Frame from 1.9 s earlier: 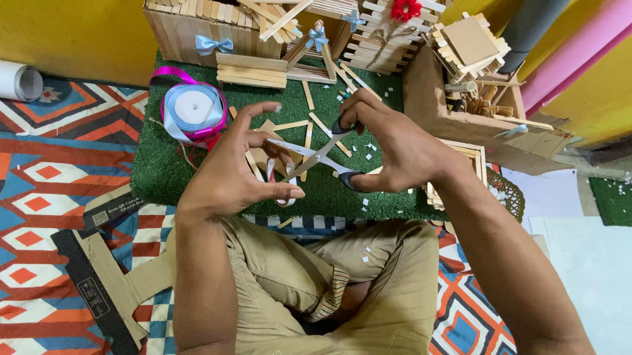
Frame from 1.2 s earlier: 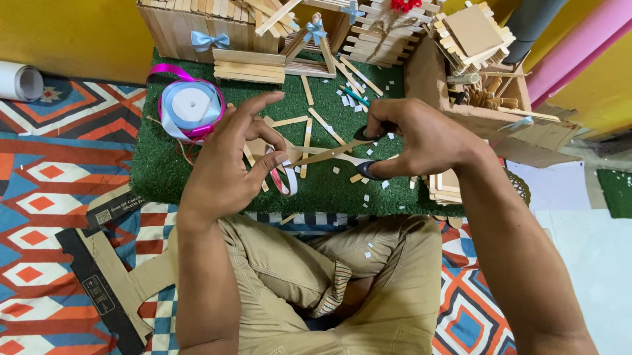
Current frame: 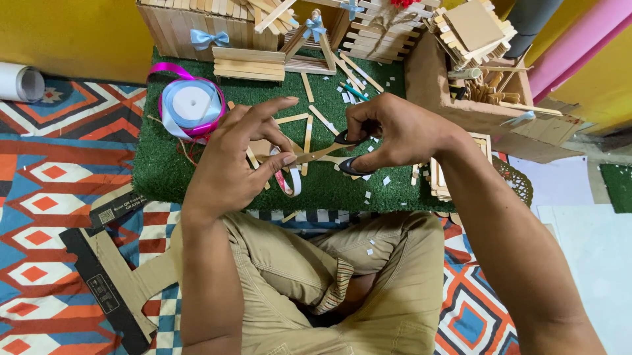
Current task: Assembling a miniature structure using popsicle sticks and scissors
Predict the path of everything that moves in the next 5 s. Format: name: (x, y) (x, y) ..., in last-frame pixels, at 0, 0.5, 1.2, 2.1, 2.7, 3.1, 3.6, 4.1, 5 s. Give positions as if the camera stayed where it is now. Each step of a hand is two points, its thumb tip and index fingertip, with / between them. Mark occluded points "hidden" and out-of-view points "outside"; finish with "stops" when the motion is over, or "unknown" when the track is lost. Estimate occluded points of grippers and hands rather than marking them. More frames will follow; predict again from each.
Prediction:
black-handled scissors: (315, 156) (316, 157) (316, 148) (318, 145) (335, 132) (340, 143) (327, 145) stops
left hand: (291, 159)/(292, 101) (295, 156)/(278, 99) (287, 168)/(267, 87) (292, 156)/(264, 86) (291, 147)/(263, 83) (295, 144)/(269, 80) (300, 143)/(281, 83) (300, 143)/(279, 84) (297, 145)/(273, 86)
right hand: (356, 169)/(361, 153) (356, 171)/(357, 157) (357, 162)/(362, 147) (358, 160)/(361, 142) (373, 158)/(377, 129) (378, 164)/(383, 142) (367, 163)/(372, 144) (364, 164)/(369, 148) (367, 166)/(371, 154)

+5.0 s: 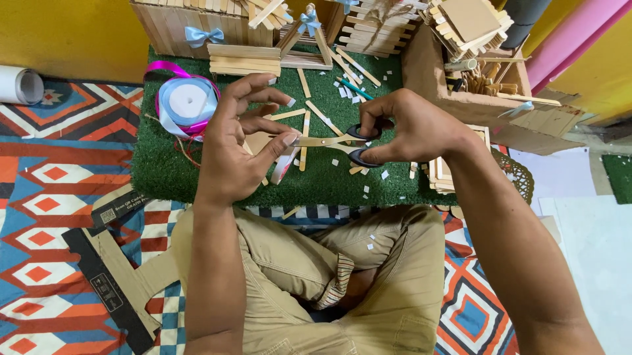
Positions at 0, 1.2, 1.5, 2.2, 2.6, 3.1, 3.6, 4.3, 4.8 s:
black-handled scissors: (325, 142) (325, 145) (325, 142) (331, 142) (335, 136) (336, 135) (336, 141) stops
left hand: (294, 138)/(268, 79) (291, 137)/(264, 69) (289, 129)/(248, 65) (294, 128)/(256, 67) (300, 122)/(256, 67) (302, 118)/(259, 68) (301, 123)/(261, 66) (291, 141)/(238, 51) (313, 139)/(251, 53)
right hand: (366, 159)/(369, 148) (365, 165)/(373, 150) (365, 160)/(371, 153) (371, 160)/(374, 152) (375, 157)/(381, 147) (376, 158)/(382, 146) (375, 166)/(377, 133) stops

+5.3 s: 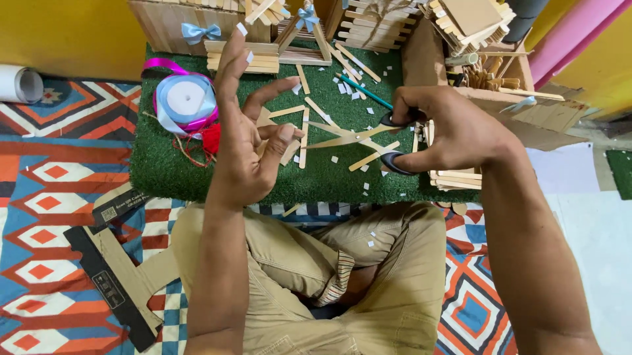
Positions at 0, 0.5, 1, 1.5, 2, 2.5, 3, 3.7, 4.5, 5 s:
black-handled scissors: (357, 138) (334, 140) (331, 141) (334, 143) (338, 148) (338, 148) (340, 149) (341, 150) (344, 139) (351, 129)
white tape roll: (288, 167) (291, 170) (293, 171) (295, 171) (305, 160) (309, 172) (305, 170) (301, 175) (302, 149) (303, 145)
left hand: (292, 124)/(246, 57) (310, 130)/(258, 59) (306, 126)/(265, 73) (309, 125)/(279, 71) (300, 130)/(277, 70) (304, 133)/(289, 75) (309, 137)/(289, 78) (312, 135)/(303, 86) (294, 141)/(239, 47) (277, 139)/(279, 67)
right hand: (402, 162)/(404, 133) (375, 160)/(380, 138) (372, 160)/(380, 139) (376, 163)/(384, 142) (379, 166)/(386, 148) (379, 168)/(387, 149) (378, 168)/(389, 154) (376, 169)/(389, 155) (379, 158)/(384, 145) (384, 151)/(395, 138)

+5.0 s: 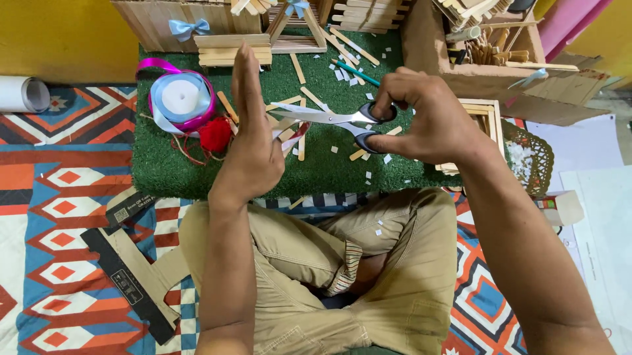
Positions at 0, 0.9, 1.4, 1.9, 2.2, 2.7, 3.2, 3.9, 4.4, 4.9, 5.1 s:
black-handled scissors: (333, 118) (299, 121) (334, 104) stops
white tape roll: (289, 138) (265, 140) (277, 122) (281, 99) stops
left hand: (263, 134)/(254, 59) (280, 135)/(188, 46) (250, 115)/(211, 29) (362, 103)/outside (413, 141)/(410, 52) (433, 155)/(436, 81) (440, 170)/(444, 92) (431, 144)/(435, 72) (446, 168)/(452, 93) (433, 144)/(431, 70) (389, 136)/(400, 66)
right hand: (374, 139)/(383, 124) (338, 138)/(325, 141) (332, 178)/(328, 164) (396, 152)/(393, 136) (418, 147)/(425, 122) (412, 146)/(413, 141) (410, 154)/(416, 146) (410, 162)/(437, 137) (418, 156)/(426, 152) (435, 172)/(443, 172) (435, 179)/(448, 158)

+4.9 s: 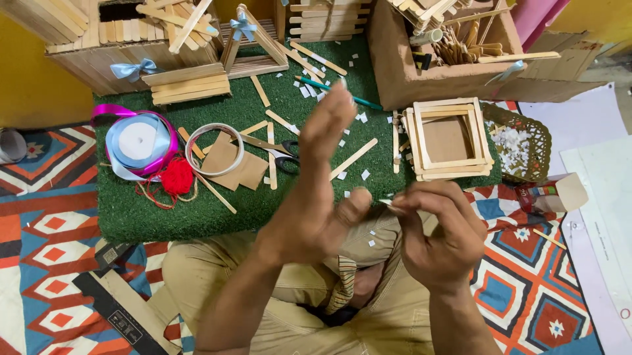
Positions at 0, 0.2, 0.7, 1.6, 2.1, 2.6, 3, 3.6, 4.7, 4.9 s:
wooden popsicle stick: (354, 159) (354, 159) (356, 155) (372, 165) (374, 169) (370, 170) (372, 173) (375, 177) (381, 201) (383, 212)
left hand: (368, 193)/(352, 110) (350, 159)/(335, 94) (339, 160)/(355, 98) (352, 176)/(334, 93) (357, 180)/(341, 98) (351, 180)/(335, 99) (351, 182)/(338, 102) (355, 189)/(343, 107) (358, 209)/(355, 116) (359, 216)/(367, 128)
right hand: (396, 201)/(401, 204) (395, 210)/(407, 185) (395, 181)/(403, 169) (395, 157)/(394, 159) (398, 160)/(400, 160) (396, 165)/(397, 166) (393, 167)/(395, 165) (396, 172)/(412, 178) (413, 197)/(390, 191) (415, 211)/(399, 207)

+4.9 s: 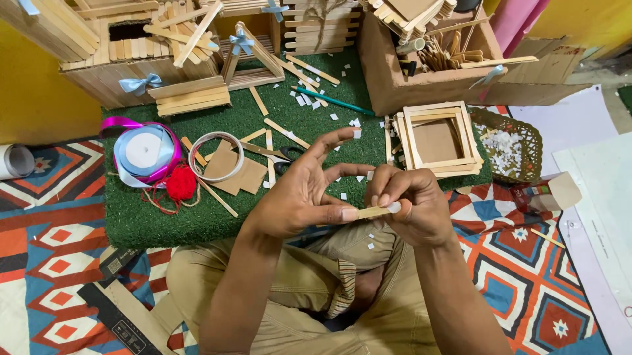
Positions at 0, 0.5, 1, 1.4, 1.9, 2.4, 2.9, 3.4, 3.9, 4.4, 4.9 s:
wooden popsicle stick: (373, 212) (368, 194) (369, 218) (363, 207) (330, 174) (323, 174) (314, 174) (314, 174) (315, 170) (341, 112) (299, 127)
left hand: (351, 216)/(356, 134) (345, 207)/(335, 119) (350, 227)/(342, 135) (343, 216)/(315, 129) (277, 155)/(231, 97) (225, 152)/(197, 102) (215, 152)/(178, 106) (290, 181)/(276, 119) (288, 176)/(276, 121) (303, 159)/(286, 114) (315, 149)/(305, 118)
right hand: (401, 208)/(387, 205) (396, 199)/(391, 169) (388, 201)/(392, 207) (396, 218)/(411, 172) (347, 156)/(357, 146) (275, 169)/(277, 161) (251, 210)/(262, 189) (320, 200)/(324, 205) (314, 198)/(330, 191) (339, 148)/(343, 143) (334, 153)/(344, 147)

